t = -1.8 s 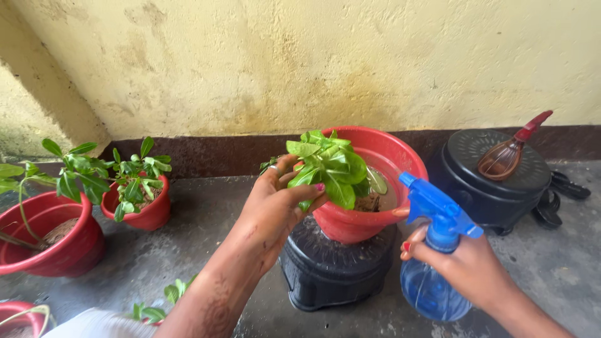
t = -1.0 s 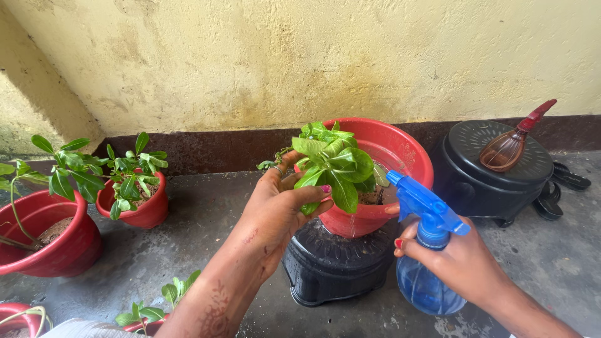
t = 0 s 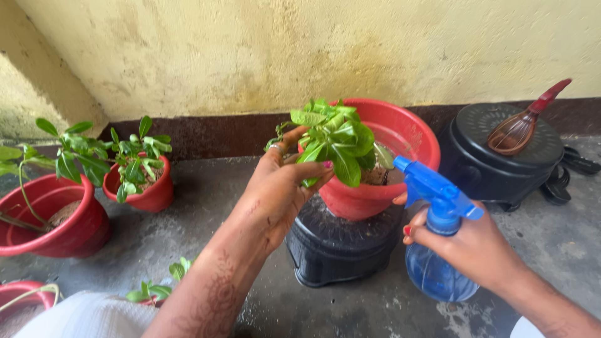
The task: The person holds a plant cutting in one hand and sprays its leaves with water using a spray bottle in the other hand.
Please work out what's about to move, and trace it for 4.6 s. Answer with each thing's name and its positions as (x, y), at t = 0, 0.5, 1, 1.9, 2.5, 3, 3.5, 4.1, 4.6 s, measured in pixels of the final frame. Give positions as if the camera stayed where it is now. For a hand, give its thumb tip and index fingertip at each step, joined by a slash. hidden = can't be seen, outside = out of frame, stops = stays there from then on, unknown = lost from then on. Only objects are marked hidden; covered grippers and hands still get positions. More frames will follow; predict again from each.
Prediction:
left hand: (324, 168)/(308, 129) (323, 170)/(314, 132) (328, 168)/(317, 135) (323, 166)/(312, 139) (322, 167)/(311, 141) (327, 168)/(316, 140) (325, 166)/(316, 138) (338, 187)/(331, 159) (321, 145)/(278, 85)
right hand: (408, 230)/(402, 206) (410, 231)/(403, 201) (415, 230)/(419, 219) (416, 230)/(415, 224) (417, 232)/(417, 222) (413, 231)/(415, 219) (413, 230)/(411, 218) (415, 227)/(417, 220) (413, 223)/(410, 205)

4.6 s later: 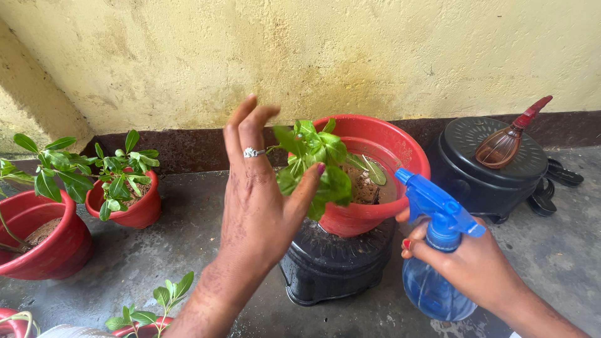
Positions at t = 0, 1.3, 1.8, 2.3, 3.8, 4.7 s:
blue spray bottle: (441, 255) (442, 261) (440, 263) (439, 266) (439, 268) (435, 278)
leafy green plant: (317, 167) (320, 172) (324, 178) (327, 176) (326, 180) (327, 181)
left hand: (313, 168)/(269, 109) (300, 165)/(285, 143) (316, 194)/(315, 172) (319, 185)/(311, 168) (332, 203)/(333, 187) (327, 204)/(319, 172)
right hand: (406, 242)/(403, 224) (408, 251)/(411, 240) (410, 257)/(406, 239) (408, 261)/(400, 236) (408, 264)/(398, 242) (402, 274)/(403, 261)

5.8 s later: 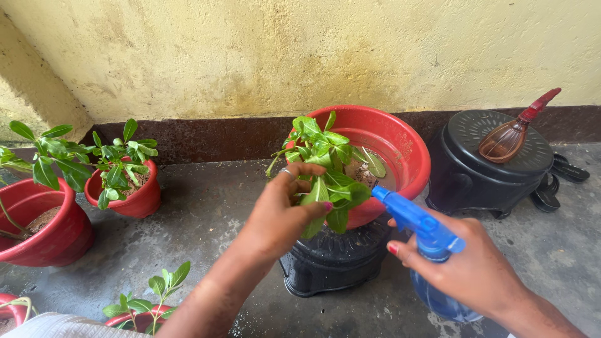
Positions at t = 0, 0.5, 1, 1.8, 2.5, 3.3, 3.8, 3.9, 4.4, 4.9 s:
blue spray bottle: (437, 263) (436, 259) (435, 252) (435, 246) (436, 249) (433, 264) (443, 256) (452, 252) (441, 263) (426, 271)
leafy green plant: (324, 173) (315, 162) (315, 171) (322, 171) (327, 177) (319, 172) stops
left hand: (332, 205)/(327, 172) (300, 181)/(289, 121) (308, 184)/(291, 184) (316, 205)/(313, 180) (325, 213)/(324, 184) (322, 222)/(252, 156) (334, 219)/(263, 139) (331, 217)/(265, 141) (329, 222)/(296, 159) (320, 212)/(305, 171)
right hand: (392, 251)/(394, 227) (409, 245)/(405, 232) (403, 238)/(397, 226) (407, 232)/(402, 222) (406, 233)/(402, 222) (403, 257)/(383, 230) (411, 243)/(406, 220) (421, 238)/(408, 212) (409, 255)/(405, 242) (389, 265)/(386, 250)

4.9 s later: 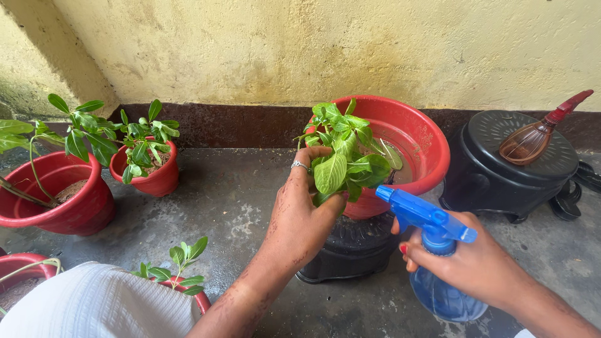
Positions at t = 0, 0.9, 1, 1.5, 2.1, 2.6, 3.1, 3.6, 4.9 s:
blue spray bottle: (441, 258) (437, 259) (441, 254) (453, 246) (448, 253) (457, 241) (457, 239) (461, 231) (448, 231)
leafy green plant: (343, 153) (351, 155) (350, 154) (348, 144) (349, 154) (348, 156) (352, 159) (350, 157) (355, 157)
left hand: (341, 191)/(329, 151) (354, 196)/(348, 160) (352, 200)/(347, 164) (342, 188)/(334, 123) (340, 191)/(337, 143) (332, 192)/(332, 174) (341, 201)/(337, 169) (342, 201)/(338, 166) (333, 164)/(343, 124)
right hand: (404, 250)/(401, 236) (400, 248)/(400, 236) (405, 243)/(399, 224) (417, 230)/(417, 213) (409, 240)/(410, 223) (423, 228)/(418, 213) (425, 224)/(412, 200) (429, 217)/(425, 201) (419, 219)/(406, 200)

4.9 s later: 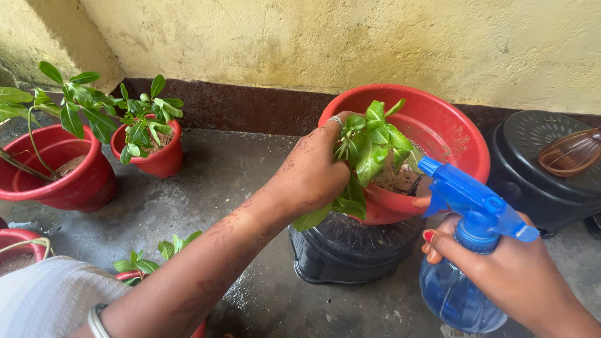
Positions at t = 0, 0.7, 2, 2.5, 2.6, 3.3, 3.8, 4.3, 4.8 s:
blue spray bottle: (470, 255) (464, 246) (469, 244) (499, 239) (496, 232) (484, 228) (468, 235) (488, 253) (485, 246)
leafy green plant: (366, 158) (372, 163) (386, 176) (390, 178) (387, 177) (381, 183) (348, 184) (339, 183) (347, 179)
left hand: (340, 164)/(356, 117) (369, 165)/(355, 114) (383, 188)/(361, 126) (395, 200)/(380, 106) (385, 205)/(383, 115) (388, 208)/(361, 130) (360, 151)/(338, 126) (357, 157)/(342, 138) (352, 145)/(337, 141)
right hand: (436, 237)/(422, 212) (431, 230)/(434, 222) (431, 228)/(417, 200) (459, 218)/(454, 194) (459, 213)/(456, 197) (443, 208)/(440, 166) (428, 217)/(429, 207) (445, 233)/(444, 220) (442, 222)/(448, 229)

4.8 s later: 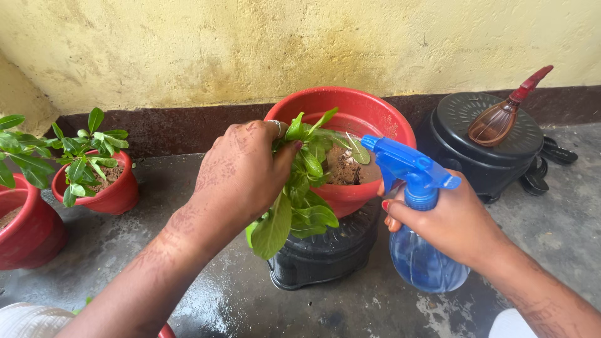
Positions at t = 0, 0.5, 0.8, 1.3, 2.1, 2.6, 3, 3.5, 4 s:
blue spray bottle: (424, 218) (408, 220) (411, 227) (414, 239) (415, 233) (409, 226) (412, 234) (407, 235) (412, 233)
leafy green plant: (296, 180) (304, 194) (305, 183) (299, 184) (293, 189) (292, 190) (299, 193) (302, 193) (298, 188)
left hand: (293, 149)/(282, 147) (314, 179)/(305, 135) (312, 156)/(305, 136) (312, 153)/(305, 151) (303, 180)/(295, 155) (305, 180)/(299, 147) (306, 187)/(297, 155) (304, 193)/(303, 150) (293, 168)/(295, 154)
right hand: (386, 204)/(392, 209) (374, 209)/(379, 213) (375, 217)/(383, 223) (375, 226)/(377, 219) (378, 222)/(385, 223) (379, 215)/(379, 221) (375, 223)/(378, 222) (368, 222)/(375, 218) (372, 219)/(379, 221)

